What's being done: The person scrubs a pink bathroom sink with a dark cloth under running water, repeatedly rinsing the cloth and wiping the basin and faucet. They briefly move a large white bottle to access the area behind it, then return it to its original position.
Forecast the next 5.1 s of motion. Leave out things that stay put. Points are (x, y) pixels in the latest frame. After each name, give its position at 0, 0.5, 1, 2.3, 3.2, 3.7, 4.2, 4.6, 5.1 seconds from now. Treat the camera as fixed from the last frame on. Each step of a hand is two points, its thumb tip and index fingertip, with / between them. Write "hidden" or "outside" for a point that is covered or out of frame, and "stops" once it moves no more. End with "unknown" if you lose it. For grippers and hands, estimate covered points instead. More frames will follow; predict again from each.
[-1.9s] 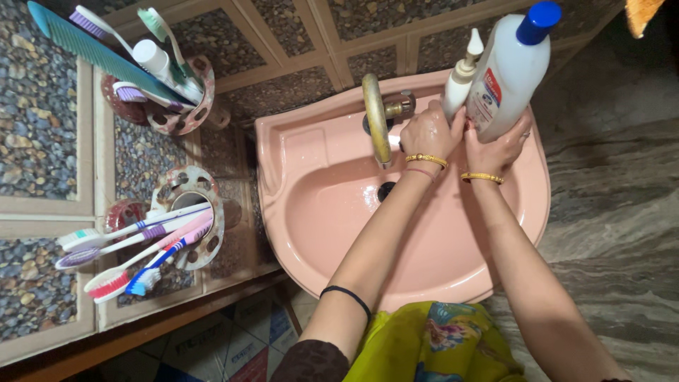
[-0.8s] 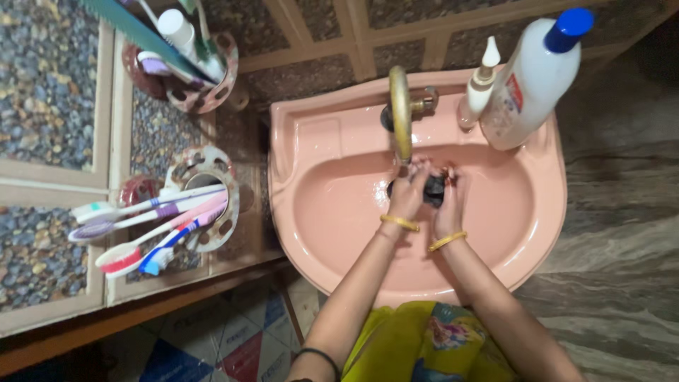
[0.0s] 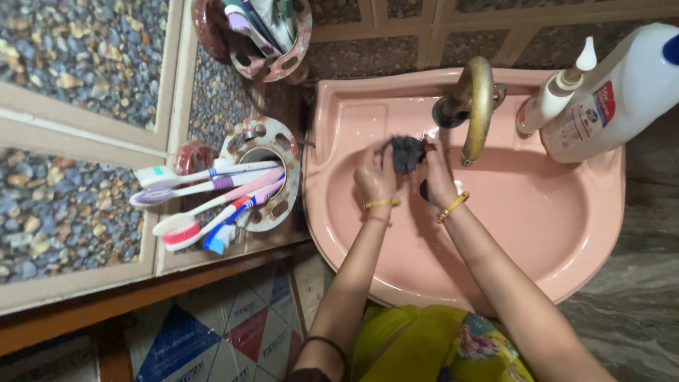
dark cleaning cloth: (405, 153) (383, 100) (401, 76) (432, 164) (451, 170) (456, 179) (444, 157) (379, 94) (366, 107)
metal faucet handle: (498, 97) (498, 97) (498, 97) (491, 104) (492, 112) (498, 114) (494, 90) stops
left hand: (390, 152)/(387, 144) (398, 111)/(405, 95) (412, 97)/(417, 86) (413, 135)/(431, 143) (465, 160)/(461, 152) (446, 157)/(462, 156) (426, 148)/(424, 134) (334, 132)/(317, 110) (362, 134)/(353, 109)
right hand: (431, 143)/(421, 137) (433, 132)/(434, 127) (420, 128)/(422, 122) (467, 131)/(478, 119) (461, 155)/(448, 154) (490, 133)/(492, 134) (433, 137)/(420, 143) (389, 63)/(382, 88) (367, 84)/(359, 99)

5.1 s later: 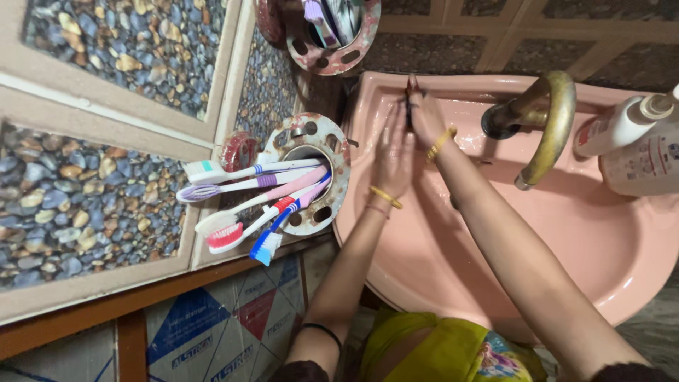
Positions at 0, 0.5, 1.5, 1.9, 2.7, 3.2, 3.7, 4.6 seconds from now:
dark cleaning cloth: (411, 106) (412, 107) (405, 146) (408, 144) (445, 126) (446, 193) (495, 181) (487, 189)
metal faucet handle: (564, 111) (564, 111) (564, 111) (564, 111) (564, 111) (558, 127) (555, 132) (560, 120)
left hand: (407, 136)/(401, 108) (409, 112)/(406, 95) (384, 172)/(388, 154) (398, 161)/(403, 143) (460, 135)/(472, 125) (427, 164)/(443, 163) (510, 182)/(505, 171) (483, 163)/(497, 174)
right hand: (416, 82)/(404, 96) (489, 146)/(477, 143) (496, 136)/(485, 147) (490, 140)/(484, 146) (509, 135)/(499, 143) (529, 125)/(563, 112) (504, 170)/(493, 159) (574, 115)/(562, 117)

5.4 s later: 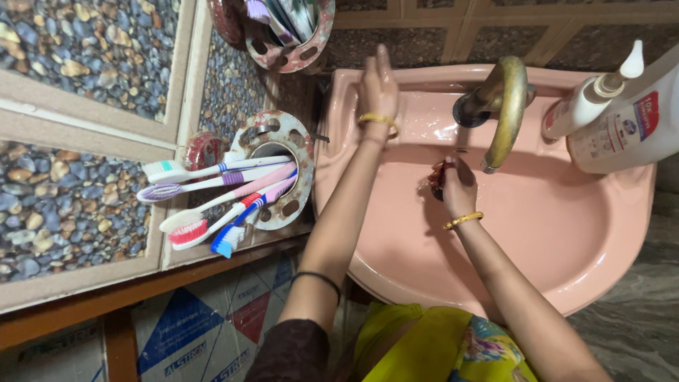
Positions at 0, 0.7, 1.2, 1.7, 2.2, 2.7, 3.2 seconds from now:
dark cleaning cloth: (377, 83) (426, 133) (402, 102) (449, 201) (442, 207) (436, 211) (431, 216)
left hand: (383, 52)/(384, 62) (432, 140)/(442, 126) (411, 108)/(404, 93) (454, 220)/(437, 165) (454, 212)/(439, 169) (434, 226)/(428, 204) (439, 214)/(427, 203)
right hand: (450, 160)/(439, 169) (462, 165)/(453, 164) (465, 163)/(453, 170) (450, 166)/(446, 184) (446, 160)/(442, 172) (450, 206)/(445, 191) (433, 233)/(440, 192)

